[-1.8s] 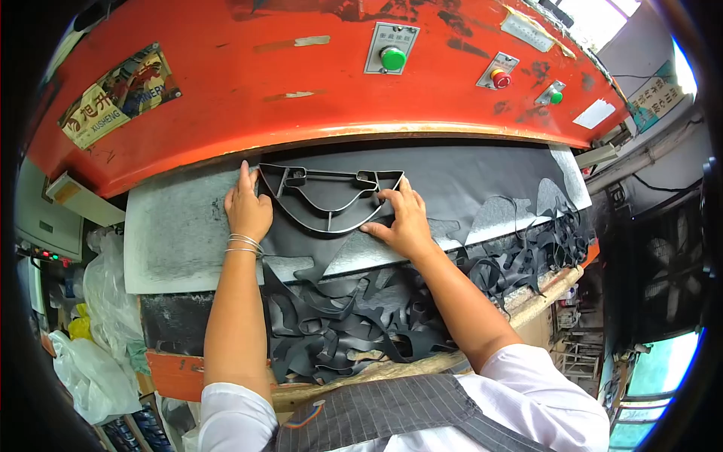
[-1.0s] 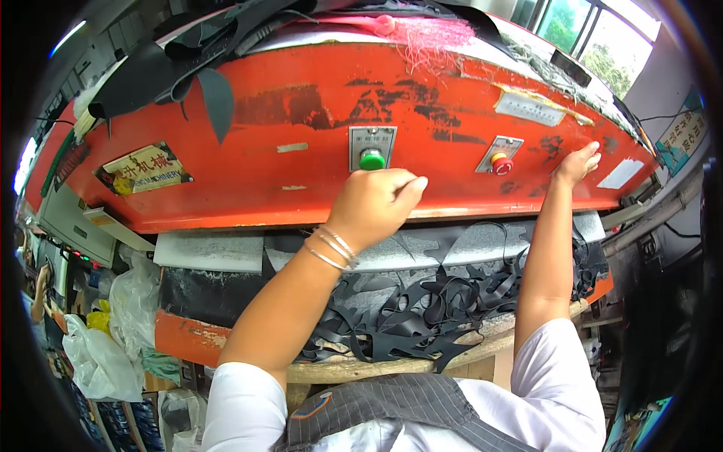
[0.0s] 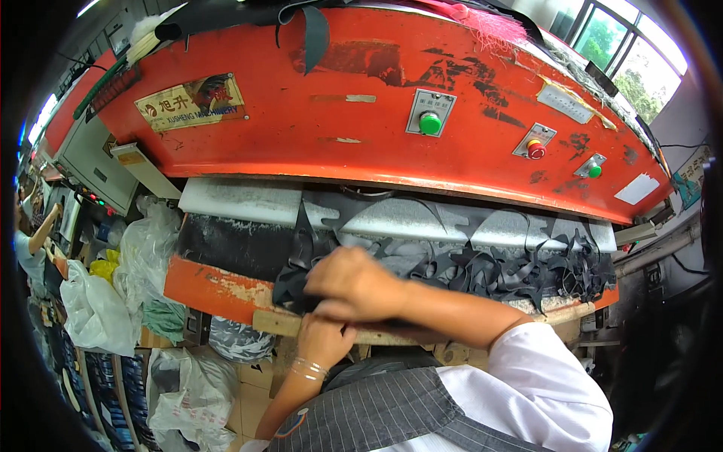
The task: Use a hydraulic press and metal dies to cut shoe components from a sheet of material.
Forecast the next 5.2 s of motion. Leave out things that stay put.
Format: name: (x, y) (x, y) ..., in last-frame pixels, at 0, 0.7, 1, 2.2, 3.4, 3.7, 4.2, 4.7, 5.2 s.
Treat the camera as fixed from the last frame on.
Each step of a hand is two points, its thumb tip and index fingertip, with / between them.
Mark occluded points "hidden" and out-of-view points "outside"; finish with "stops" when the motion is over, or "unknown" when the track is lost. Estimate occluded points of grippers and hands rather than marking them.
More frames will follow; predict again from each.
large curved metal cutting die: (367, 192) (363, 226) (379, 241) (392, 189) (390, 198) (375, 202) (380, 199) (387, 195) (394, 191)
left hand: (353, 321)/(346, 306) (326, 242)/(351, 243) (358, 273)/(377, 267) (325, 200)/(322, 185) (318, 194)/(315, 192) (309, 195)/(306, 187) (422, 157)/(402, 174) (347, 328)/(340, 328) (333, 333)/(330, 335)
right hand: (327, 313)/(313, 290) (380, 269)/(374, 224) (390, 289)/(380, 252) (423, 185)/(432, 187) (438, 231)/(447, 204) (432, 235)/(447, 197) (600, 170)/(610, 173) (459, 225)/(464, 214) (382, 245)/(382, 231)

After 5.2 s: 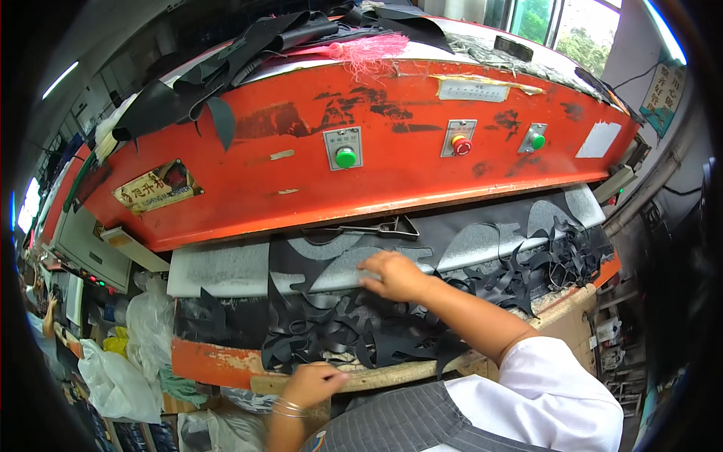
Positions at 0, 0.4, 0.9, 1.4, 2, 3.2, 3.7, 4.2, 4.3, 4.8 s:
large curved metal cutting die: (361, 229) (365, 218) (344, 259) (502, 235) (534, 261) (455, 252) hidden hidden hidden hidden
left hand: (341, 375)/(339, 377) (213, 314)/(193, 306) (227, 272)/(253, 275) (477, 237)/(480, 242) (491, 223)/(503, 239) unknown
right hand: (363, 284)/(361, 269) (357, 241)/(362, 233) (370, 305)/(358, 293) (465, 299)/(486, 260) (506, 305)/(512, 282) (466, 298)/(471, 280) (468, 388)/(482, 382) (524, 345)/(531, 339) (530, 339)/(535, 335) (482, 308)/(483, 297)

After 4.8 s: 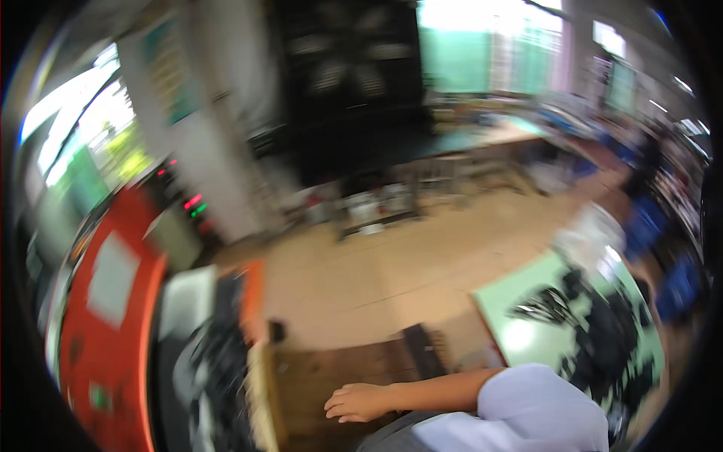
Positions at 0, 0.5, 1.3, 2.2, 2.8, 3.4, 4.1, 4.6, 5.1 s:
large curved metal cutting die: hidden outside (240, 446) (239, 441) hidden hidden (229, 446) outside outside
right hand: (342, 423)/(330, 417) (368, 450)/outside (267, 423)/(259, 426) (272, 422)/(248, 407) (137, 356)/(123, 325) (385, 451)/outside outside outside (248, 437)/(234, 440)

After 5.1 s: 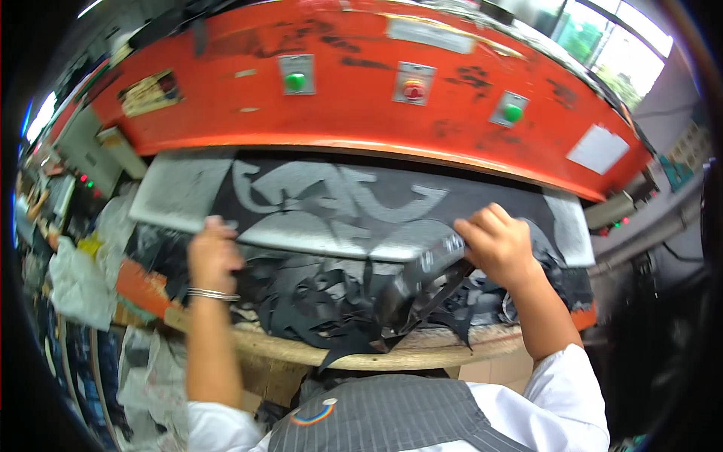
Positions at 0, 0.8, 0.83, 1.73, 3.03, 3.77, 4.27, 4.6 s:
large curved metal cutting die: (420, 288) (400, 196) (399, 198) (407, 198) (442, 203) (480, 213) (467, 189) (438, 265)
left hand: (222, 224)/(234, 239) (338, 207)/(333, 198) (335, 206)/(330, 199) (337, 204)/(333, 197) (400, 359)/(391, 350) (413, 193)/(416, 193) (482, 207)/(460, 195) (394, 279)/(425, 282)
right hand: (461, 243)/(463, 230) (434, 189)/(443, 193) (432, 189)/(441, 193) (452, 228)/(460, 197) (425, 348)/(421, 327) (501, 200)/(494, 175) (478, 245)/(465, 202) (454, 335)/(446, 298)

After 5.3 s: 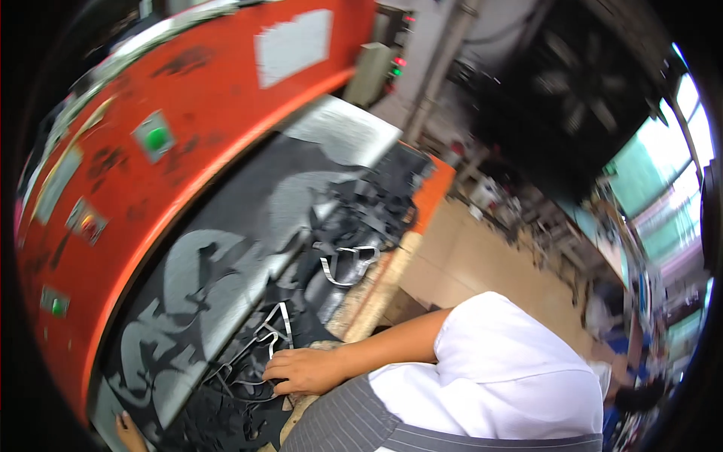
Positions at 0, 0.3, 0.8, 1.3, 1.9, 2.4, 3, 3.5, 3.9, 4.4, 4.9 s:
large curved metal cutting die: (258, 356) (307, 396) stops
orange-handled scissors: (394, 189) (394, 189) (394, 189) (394, 189) (394, 189) (394, 189) (405, 192) (431, 174) (351, 92) outside hidden
left hand: (124, 411)/(116, 412) (150, 251)/(147, 241) (265, 172)/(261, 165) (217, 188)/(204, 177) (177, 249)/(149, 236) (272, 247)/(232, 249) (382, 300)/(347, 318) (468, 315)/(454, 343) (443, 347)/(426, 367) (466, 355)/(452, 368) (455, 369)/(439, 373)
right hand: (294, 394)/(281, 390) (299, 356)/(292, 352) (362, 318)/(359, 315) (439, 254)/(434, 251) (457, 236)/(456, 236) (411, 239)/(410, 242) (413, 237)/(411, 238) (420, 208)/(417, 212) (407, 43)/(393, 47) outside outside

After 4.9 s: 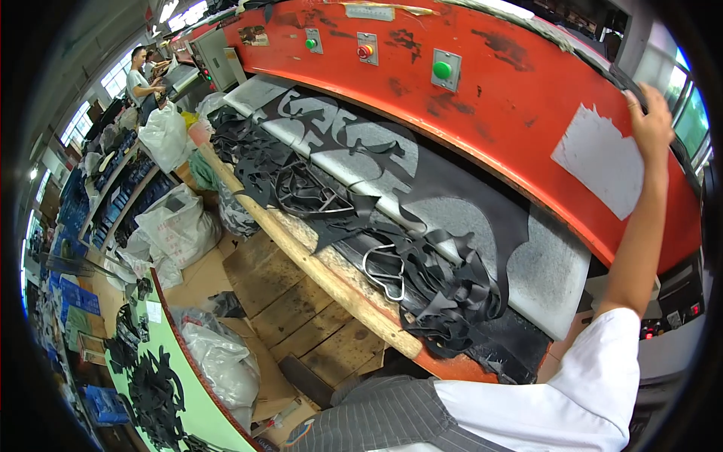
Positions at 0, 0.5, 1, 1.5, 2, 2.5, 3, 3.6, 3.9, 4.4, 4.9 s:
large curved metal cutting die: (311, 192) (315, 210) (353, 195) (362, 188) (412, 172) (449, 179) (445, 178) (451, 179) (448, 174) hidden hidden
left hand: (275, 364)/(279, 350) (295, 376)/(303, 366) (314, 371)/(311, 344) (257, 271)/(256, 251) (320, 264)/(318, 255) (324, 237)/(328, 227) (407, 202)/(409, 185) (415, 207)/(418, 190) (379, 143)/(377, 128) (280, 82)/(280, 66) (321, 267)/(325, 266)
right hand: (631, 93)/(640, 81) (339, 237)/(339, 209) (391, 225)/(396, 182) (395, 223)/(406, 201) (414, 239)/(436, 211) (437, 221)/(451, 202) (445, 229)/(471, 211) (451, 231)/(474, 227) (466, 216)/(498, 202) (435, 131)/(458, 128) (344, 307)/(354, 289)

